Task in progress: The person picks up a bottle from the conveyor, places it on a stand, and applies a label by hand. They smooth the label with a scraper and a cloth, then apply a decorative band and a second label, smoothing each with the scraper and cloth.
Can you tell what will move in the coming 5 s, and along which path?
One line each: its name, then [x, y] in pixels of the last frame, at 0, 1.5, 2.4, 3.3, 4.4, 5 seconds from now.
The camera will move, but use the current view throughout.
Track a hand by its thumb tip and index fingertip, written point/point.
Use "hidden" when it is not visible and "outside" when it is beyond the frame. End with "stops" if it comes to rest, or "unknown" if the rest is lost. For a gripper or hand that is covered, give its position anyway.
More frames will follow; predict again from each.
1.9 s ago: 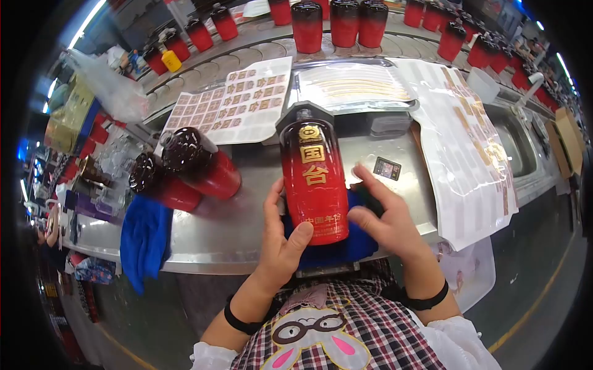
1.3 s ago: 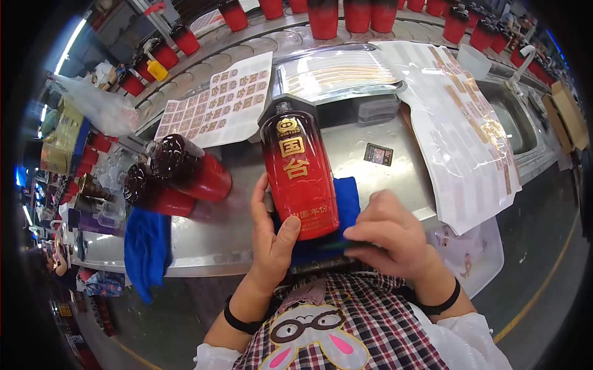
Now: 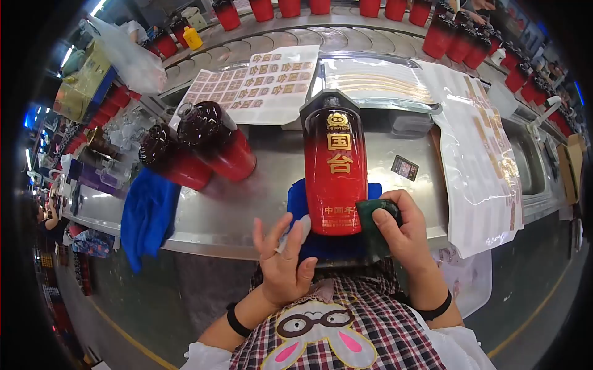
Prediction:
gold patterned band label with green emblem: hidden hidden hidden [491, 136] [357, 239] [353, 219]
left hand: [315, 259]/[301, 222] [316, 249]/[294, 202] [323, 250]/[293, 200] [319, 250]/[292, 201] [306, 232]/[302, 231] [298, 222]/[292, 226]
right hand: [373, 213]/[377, 206] [493, 138]/[490, 132] [492, 119]/[491, 116] [491, 115]/[493, 111] [435, 225]/[446, 213] [421, 215]/[428, 209]

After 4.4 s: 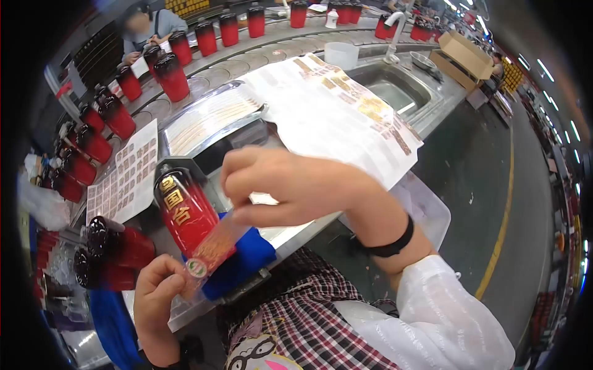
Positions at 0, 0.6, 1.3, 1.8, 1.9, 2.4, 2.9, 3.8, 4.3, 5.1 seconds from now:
gold patterned band label with green emblem: [201, 265] [208, 250] [208, 245] [195, 232] [197, 232] [201, 233] stops
left hand: [179, 277]/[181, 278] [181, 273]/[181, 278] [176, 266]/[183, 274] [164, 252]/[168, 257] [166, 250]/[171, 256] [173, 248]/[175, 257] [170, 250]/[172, 256] [170, 251]/[173, 257] [159, 247]/[164, 237] [183, 238]/[167, 217]
right hand: [239, 222]/[250, 205] [253, 215]/[261, 206] [255, 211]/[264, 209] [241, 204]/[249, 204] [242, 204]/[251, 202] [240, 206]/[248, 204] [243, 205]/[252, 203] [241, 204]/[251, 201] [238, 208]/[246, 205] [236, 212]/[244, 207]

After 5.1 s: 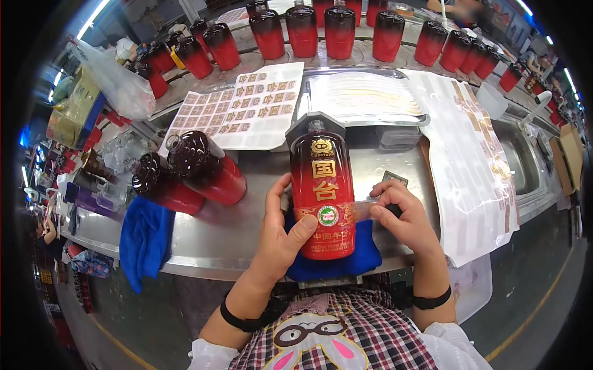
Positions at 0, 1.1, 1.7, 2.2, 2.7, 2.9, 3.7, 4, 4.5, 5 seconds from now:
dark green scraper: [393, 210] [369, 221] [359, 219] [361, 219] [362, 216] [362, 217] [362, 223] [375, 218] [367, 218] [358, 219]
gold patterned band label with green emblem: [328, 216] [325, 216] [327, 215] [330, 214] [330, 214] [330, 215] [325, 216] [340, 215] [331, 217] [324, 217]
left hand: [316, 217]/[293, 176] [298, 210]/[288, 174] [329, 271]/[303, 216] [331, 255]/[305, 202] [338, 256]/[311, 201] [338, 257]/[319, 203] [333, 261]/[301, 202] [341, 255]/[321, 201] [336, 252]/[310, 200] [333, 257]/[313, 205]
right hand: [372, 212]/[380, 210] [342, 250]/[337, 215] [344, 249]/[338, 216] [344, 250]/[339, 216] [341, 251]/[342, 209] [342, 254]/[344, 211] [367, 207]/[367, 196] [376, 202]/[373, 189] [373, 221]/[367, 196] [364, 210]/[360, 181]

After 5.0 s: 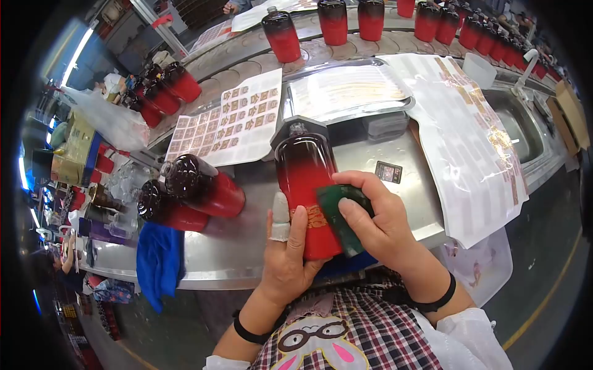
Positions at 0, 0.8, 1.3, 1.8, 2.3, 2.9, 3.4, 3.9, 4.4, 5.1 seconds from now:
dark green scraper: [343, 215] [360, 198] [331, 231] [330, 251] [356, 214] [328, 225] [324, 258] [354, 247] [339, 236] [333, 246]
gold patterned band label with green emblem: [314, 217] [319, 215] [318, 213] [311, 215] [317, 214] [298, 219] [316, 214] [316, 214] [315, 214] [312, 217]
left hand: [330, 255]/[300, 207] [332, 254]/[299, 206] [328, 249]/[297, 205] [323, 250]/[280, 197] [320, 254]/[293, 214] [317, 255]/[262, 207] [321, 254]/[273, 202] [325, 255]/[275, 202] [322, 255]/[278, 200] [321, 258]/[277, 196]
right hand: [348, 205]/[339, 177] [359, 220]/[343, 193] [349, 237]/[338, 224] [348, 256]/[331, 241] [351, 202]/[351, 197] [341, 248]/[322, 227] [338, 261]/[317, 247] [349, 250]/[343, 232] [346, 246]/[335, 229] [340, 254]/[325, 240]

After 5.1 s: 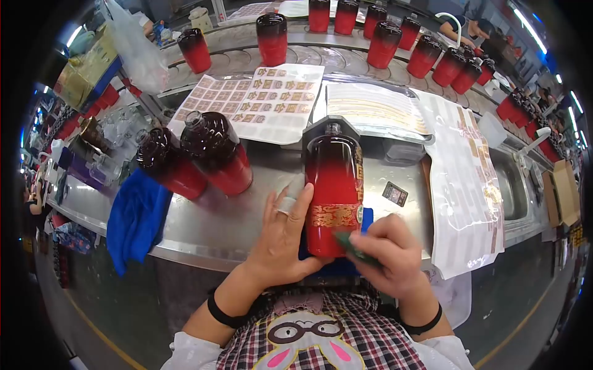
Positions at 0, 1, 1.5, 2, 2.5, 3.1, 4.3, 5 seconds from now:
dark green scraper: [355, 247] [373, 227] [375, 226] [376, 226] [364, 245] [461, 197] hidden hidden
left hand: [331, 257]/[309, 185] [347, 258]/[322, 207] [334, 267]/[301, 211] [321, 255]/[304, 205] [337, 259]/[305, 195] [329, 264]/[301, 205] [308, 246]/[292, 201] [326, 259]/[294, 201]
right hand: [355, 257]/[353, 239] [374, 217]/[377, 214] [376, 215]/[379, 212] [373, 215]/[377, 212] [366, 260]/[367, 243] [453, 217]/[447, 197] [374, 80]/[374, 79] [379, 80]/[382, 80]

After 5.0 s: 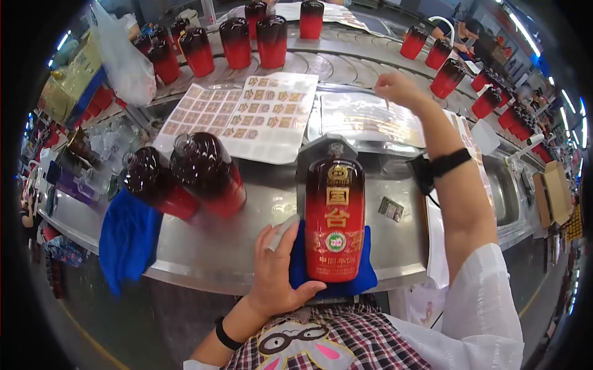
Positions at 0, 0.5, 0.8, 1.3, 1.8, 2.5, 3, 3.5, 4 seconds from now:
red and black bottle with gold lettering: [335, 215] [334, 215] [333, 217] [333, 217] [333, 217] [326, 226] [333, 216] stops
dark green scraper: hidden [445, 206] [425, 228] [386, 265] [384, 268] [376, 273] [381, 268] hidden hidden
thin gold strip: [387, 102] [405, 190] [394, 268] [348, 286] [334, 281] [328, 288] [337, 279] [337, 278] hidden
left hand: [327, 284]/[293, 227] [336, 277]/[339, 243] [333, 291]/[312, 243] [325, 290]/[316, 284] [303, 281]/[300, 278] [313, 308]/[309, 264] [295, 248]/[291, 227] [307, 234]/[302, 206] [331, 288]/[317, 234]
right hand: [376, 92]/[378, 91] [426, 220]/[429, 219] [412, 274]/[416, 271] [365, 296]/[371, 292] [364, 293]/[369, 290] [359, 307]/[363, 303] [362, 293]/[366, 290] [354, 292]/[356, 288] [351, 289]/[353, 285]

